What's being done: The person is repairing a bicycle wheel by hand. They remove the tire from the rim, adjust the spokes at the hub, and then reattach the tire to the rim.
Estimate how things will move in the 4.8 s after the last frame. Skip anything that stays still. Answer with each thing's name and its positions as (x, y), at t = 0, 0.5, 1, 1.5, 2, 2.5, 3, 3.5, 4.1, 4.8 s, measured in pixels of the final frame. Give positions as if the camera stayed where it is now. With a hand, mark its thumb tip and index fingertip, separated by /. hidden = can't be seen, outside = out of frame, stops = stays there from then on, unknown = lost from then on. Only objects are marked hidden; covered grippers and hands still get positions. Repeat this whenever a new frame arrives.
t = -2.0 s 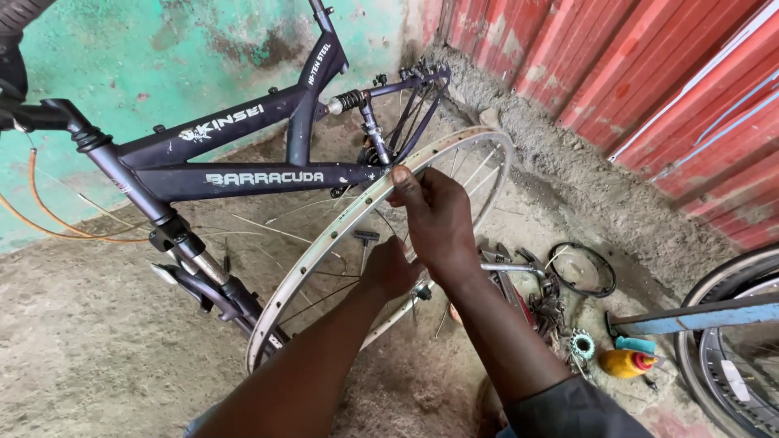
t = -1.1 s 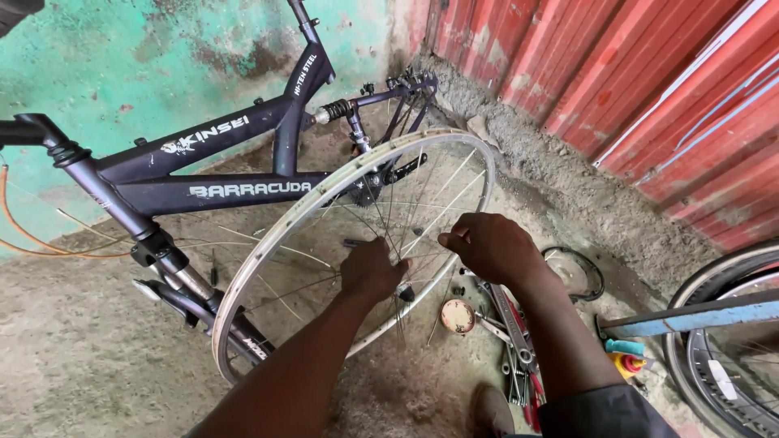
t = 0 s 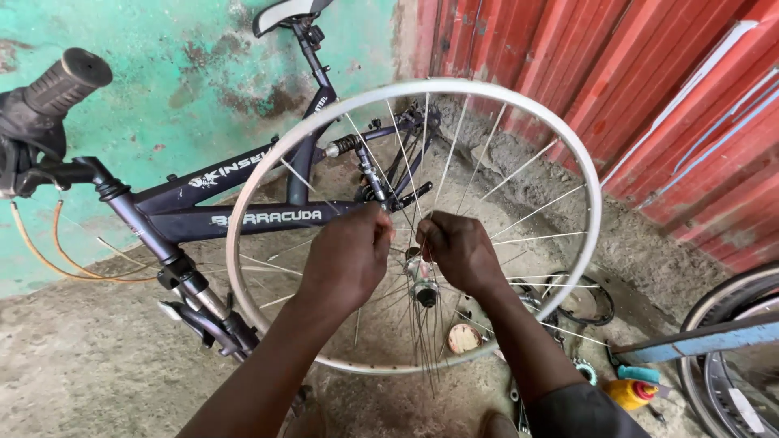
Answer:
silver spoked bicycle wheel without tire: (414, 227) (465, 235) (398, 216) (402, 229) (419, 236) (378, 250) (372, 244) (369, 269) (400, 271) (399, 273)
left hand: (390, 245)/(389, 234) (416, 279)/(426, 281) (396, 283)/(405, 283) (374, 313)/(371, 321) (315, 254)/(319, 261) (299, 173)/(301, 160) (284, 182)/(267, 160) (343, 210)/(339, 170) (352, 219)/(354, 178) (370, 220)/(386, 195)
right hand: (423, 222)/(422, 250) (431, 217)/(424, 242) (430, 212)/(419, 237) (437, 212)/(430, 239) (448, 222)/(442, 247) (419, 229)/(413, 253) (399, 230)/(399, 258) (409, 232)/(402, 257) (408, 230)/(397, 253) (403, 234)/(393, 256)

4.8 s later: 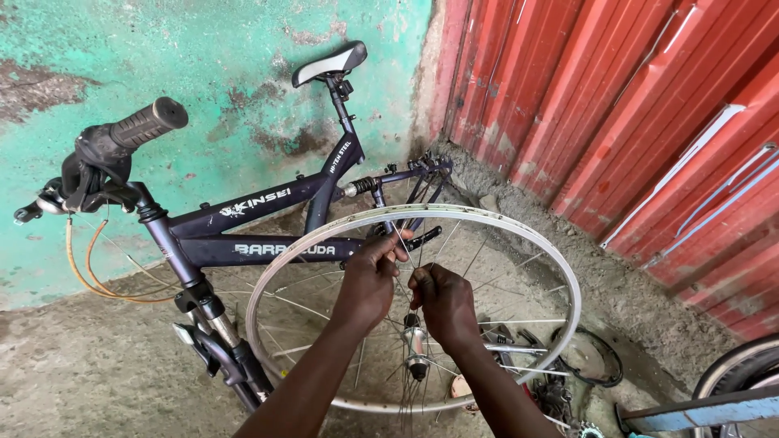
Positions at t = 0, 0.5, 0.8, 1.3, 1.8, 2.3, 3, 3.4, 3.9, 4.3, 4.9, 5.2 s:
silver spoked bicycle wheel without tire: (414, 309) (418, 317) (421, 320) (418, 327) (413, 325) (411, 322) (412, 325) (415, 326) (412, 321) (420, 321) (417, 318) (414, 315)
left hand: (390, 256)/(406, 234) (399, 254)/(387, 229) (400, 256)/(409, 240) (401, 256)/(418, 263) (407, 254)/(415, 277) (410, 264)/(415, 282) (416, 270)/(416, 289) (428, 278)/(429, 295) (424, 277)/(426, 291) (410, 265)/(423, 289) (405, 262)/(418, 291) (400, 259)/(413, 292)
right hand: (420, 272)/(409, 292) (420, 274)/(410, 292) (418, 278)/(409, 294) (421, 288)/(414, 300) (444, 263)/(431, 259) (451, 257)/(438, 253) (428, 260)/(425, 264) (437, 257)/(433, 261) (455, 252)/(444, 259) (461, 258)/(448, 267) (466, 261)/(445, 277) (464, 263)/(446, 285)

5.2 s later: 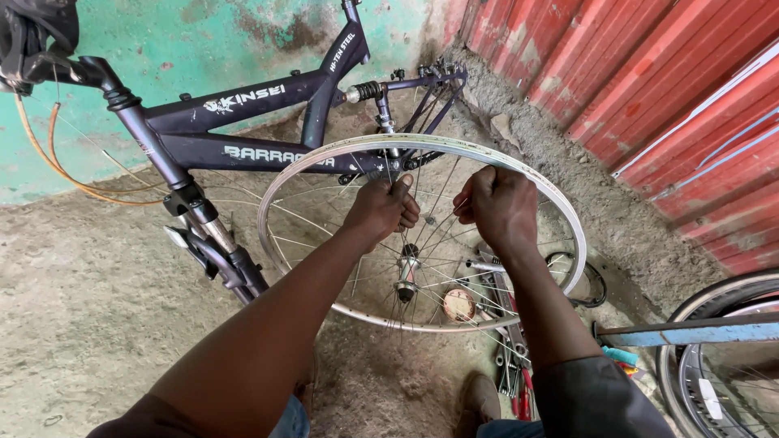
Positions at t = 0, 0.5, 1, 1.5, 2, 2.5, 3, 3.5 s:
silver spoked bicycle wheel without tire: (421, 234) (413, 225) (428, 230) (440, 239) (429, 227) (417, 225) (437, 192) (408, 200)
left hand: (409, 173)/(420, 209) (399, 221)/(400, 228) (405, 244)/(408, 249) (406, 256)/(404, 262) (425, 250)/(421, 261) (443, 221)/(444, 236) (439, 222)/(440, 235) (433, 204)/(433, 222)
right hand: (485, 179)/(461, 203) (460, 201)/(461, 204) (438, 220)/(428, 223) (432, 222)/(421, 226) (454, 195)/(445, 197) (464, 188)/(456, 191) (473, 168)/(462, 172) (463, 189)/(463, 171)

